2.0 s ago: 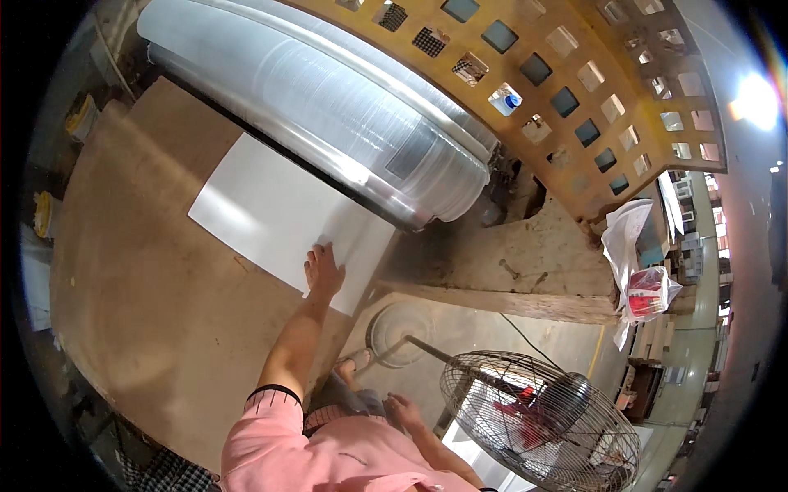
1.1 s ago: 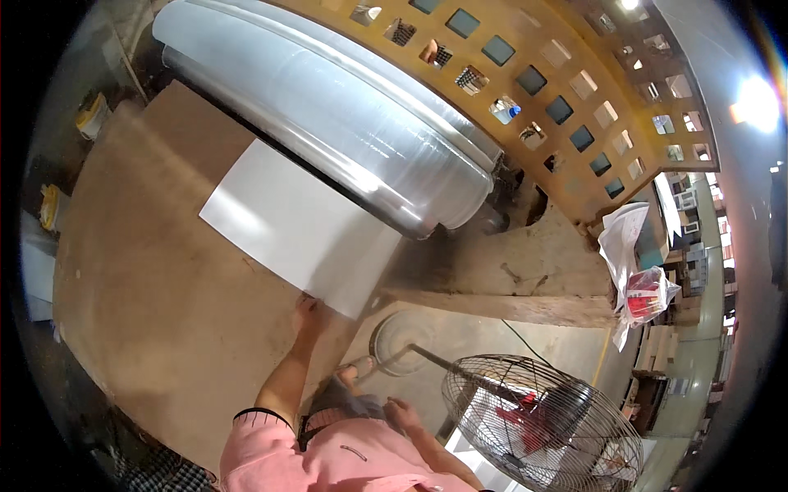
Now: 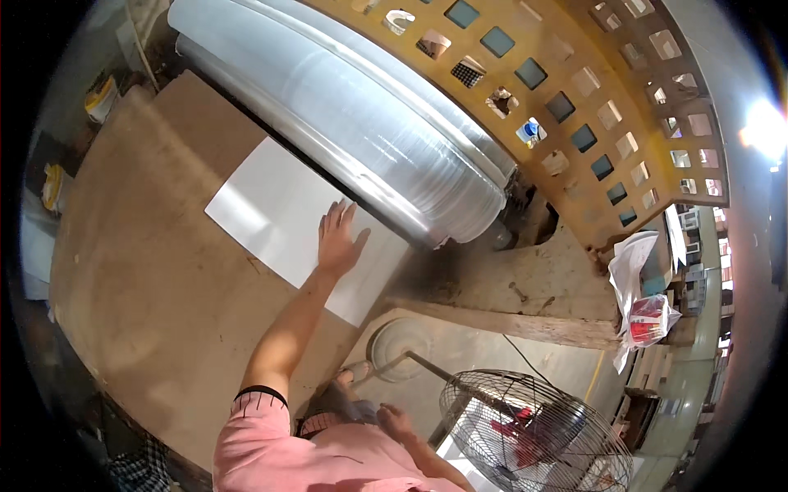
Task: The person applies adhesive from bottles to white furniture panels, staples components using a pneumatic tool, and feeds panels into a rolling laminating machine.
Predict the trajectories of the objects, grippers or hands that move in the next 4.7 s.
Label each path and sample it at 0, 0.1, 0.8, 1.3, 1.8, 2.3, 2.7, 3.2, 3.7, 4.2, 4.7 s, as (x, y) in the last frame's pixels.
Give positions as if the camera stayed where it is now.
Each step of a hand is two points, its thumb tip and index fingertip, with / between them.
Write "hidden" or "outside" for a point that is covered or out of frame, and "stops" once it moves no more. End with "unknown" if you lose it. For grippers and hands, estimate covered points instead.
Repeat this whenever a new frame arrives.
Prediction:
white strip: hidden hidden (338, 188) (340, 246) (346, 249) (354, 262) stops
white strip: hidden hidden hidden hidden hidden (309, 165) (292, 192) (319, 222) (329, 235) (338, 249) (338, 249)
left hand: (364, 232)/(352, 205) (370, 230)/(355, 202) (323, 224)/(314, 198) (334, 278)/(326, 244) (338, 270)/(335, 246) (321, 201)/(310, 172) (291, 221)/(273, 199) (313, 248)/(306, 225) (323, 260)/(316, 237) (319, 239)/(321, 231) (273, 221)/(255, 201)

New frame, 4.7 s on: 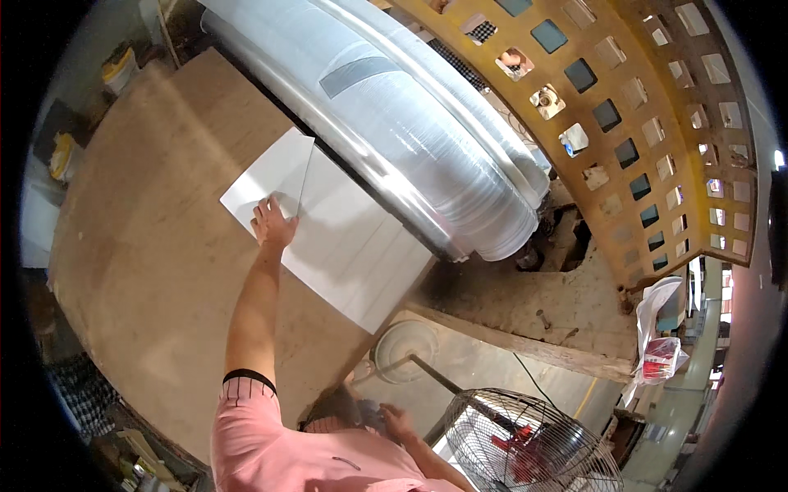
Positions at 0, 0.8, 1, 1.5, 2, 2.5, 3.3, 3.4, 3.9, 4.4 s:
white strip: (292, 183) (329, 221) (330, 224) (338, 237) stops
white strip: hidden hidden hidden hidden (273, 163) (310, 207) (319, 219) stops
white strip: hidden hidden hidden hidden hidden hidden hidden hidden (280, 174) (307, 197)
left hand: (292, 216)/(274, 194) (314, 261)/(309, 233) (316, 264)/(311, 237) (292, 223)/(299, 208) (255, 201)/(242, 182) (305, 240)/(297, 221) (304, 228)/(312, 214) (303, 227)/(310, 210) (276, 213)/(265, 191) (300, 227)/(294, 205)

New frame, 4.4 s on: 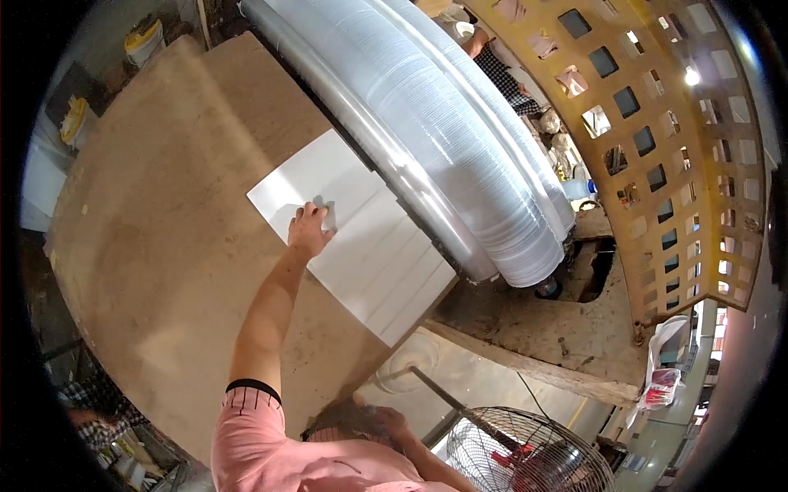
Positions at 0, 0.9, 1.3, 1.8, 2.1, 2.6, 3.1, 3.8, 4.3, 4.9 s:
gray strip: hidden (350, 143) (323, 174) (332, 195) stops
gray strip: hidden hidden hidden hidden hidden (335, 137) (317, 158) (320, 182) stops
left hand: (330, 233)/(326, 211) (350, 193)/(346, 161) (308, 206)/(296, 182) (312, 223)/(306, 200) (313, 216)/(305, 195) (342, 168)/(329, 131) (313, 188)/(297, 159) (315, 198)/(310, 179) (336, 177)/(332, 159) (347, 166)/(339, 141)

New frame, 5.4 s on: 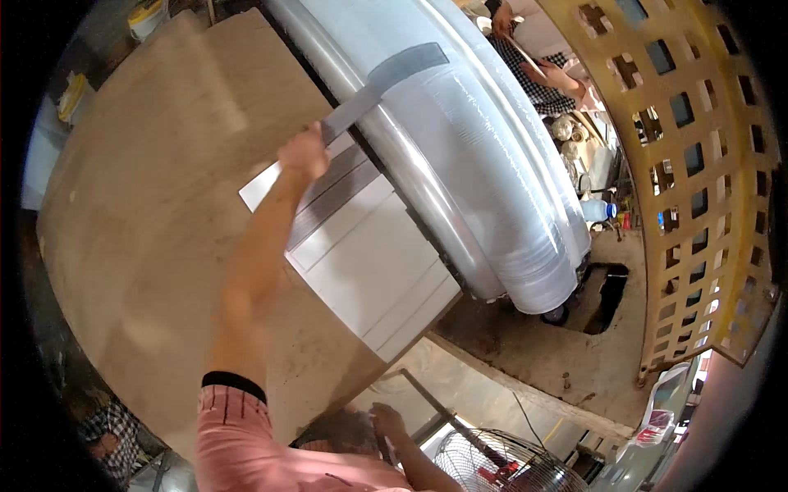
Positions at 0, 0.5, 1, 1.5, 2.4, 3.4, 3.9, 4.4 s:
large white panel: (352, 241) (355, 243) (359, 245) (322, 315) outside outside hidden hidden
white strip: (411, 309) (411, 309) (418, 309) (394, 354) outside hidden hidden hidden
white strip: (396, 293) (396, 293) (403, 293) (374, 345) outside hidden hidden hidden
white strip: (382, 276) (382, 276) (387, 275) (354, 335) outside hidden hidden hidden
white strip: (367, 256) (367, 256) (372, 257) (334, 325) outside outside hidden hidden
white strip: (353, 237) (353, 237) (358, 241) (315, 316) outside outside hidden hidden
white strip: (341, 223) (341, 223) (342, 224) (295, 310) outside outside hidden hidden
gray strip: (331, 205) (331, 205) (329, 212) (276, 314) outside hidden hidden hidden
gray strip: (323, 184) (323, 184) (311, 196) (255, 298) outside hidden hidden hidden
gray strip: (336, 123) (306, 158) (300, 165) (237, 263) outside outside hidden hidden
left hand: (324, 154)/(312, 127) (277, 193)/(269, 167) (276, 187)/(262, 171) (220, 270)/(214, 263) outside outside unknown
right hand: (376, 409)/(372, 404) (418, 349)/(413, 345) (427, 327)/(415, 324) (421, 366)/(403, 355) (296, 481)/(286, 468) unknown

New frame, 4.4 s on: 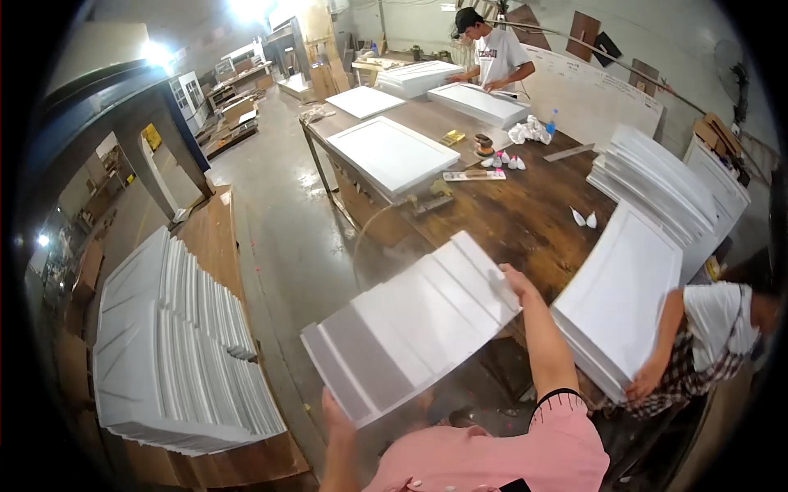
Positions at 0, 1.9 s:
large white panel: (414, 325) (495, 202)
white strip: (472, 284) (517, 169)
white strip: (454, 296) (512, 178)
white strip: (437, 309) (506, 188)
white strip: (420, 320) (500, 196)
white strip: (404, 331) (495, 203)
white strip: (387, 343) (488, 210)
gray strip: (367, 357) (481, 218)
gray strip: (348, 367) (472, 226)
gray strip: (335, 373) (455, 233)
left hand: (330, 385)/(343, 377) (379, 179)/(388, 169)
right hand: (500, 270)/(497, 274) (422, 199)/(432, 192)

